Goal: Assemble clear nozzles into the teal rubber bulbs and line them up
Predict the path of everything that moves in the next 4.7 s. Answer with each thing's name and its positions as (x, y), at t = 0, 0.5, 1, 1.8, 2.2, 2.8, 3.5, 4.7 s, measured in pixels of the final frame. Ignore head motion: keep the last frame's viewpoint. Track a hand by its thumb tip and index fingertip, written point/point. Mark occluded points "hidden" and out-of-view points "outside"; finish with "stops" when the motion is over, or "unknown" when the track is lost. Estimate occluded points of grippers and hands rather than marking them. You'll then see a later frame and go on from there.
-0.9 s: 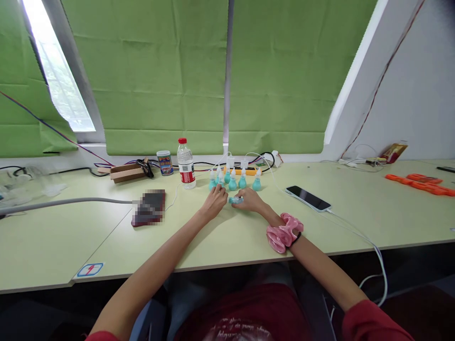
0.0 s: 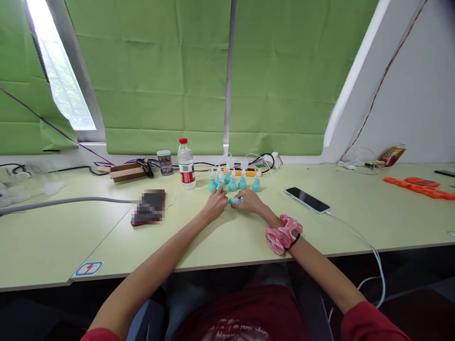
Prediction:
clear plastic nozzle: hidden hidden hidden hidden (218, 197) (225, 196) (210, 187) hidden
left hand: (223, 200)/(224, 205) (224, 197)/(225, 197) (222, 200)/(223, 206) (220, 202)/(220, 203) (222, 196)/(223, 196) (228, 199)/(228, 197) (213, 188)/(212, 185) (229, 198)/(232, 193)
right hand: (234, 205)/(237, 205) (233, 206)/(235, 203) (233, 207)/(235, 205) (233, 203)/(239, 204) (233, 205)/(236, 203) (232, 198)/(233, 197) (232, 194)/(235, 196) (231, 200)/(234, 194)

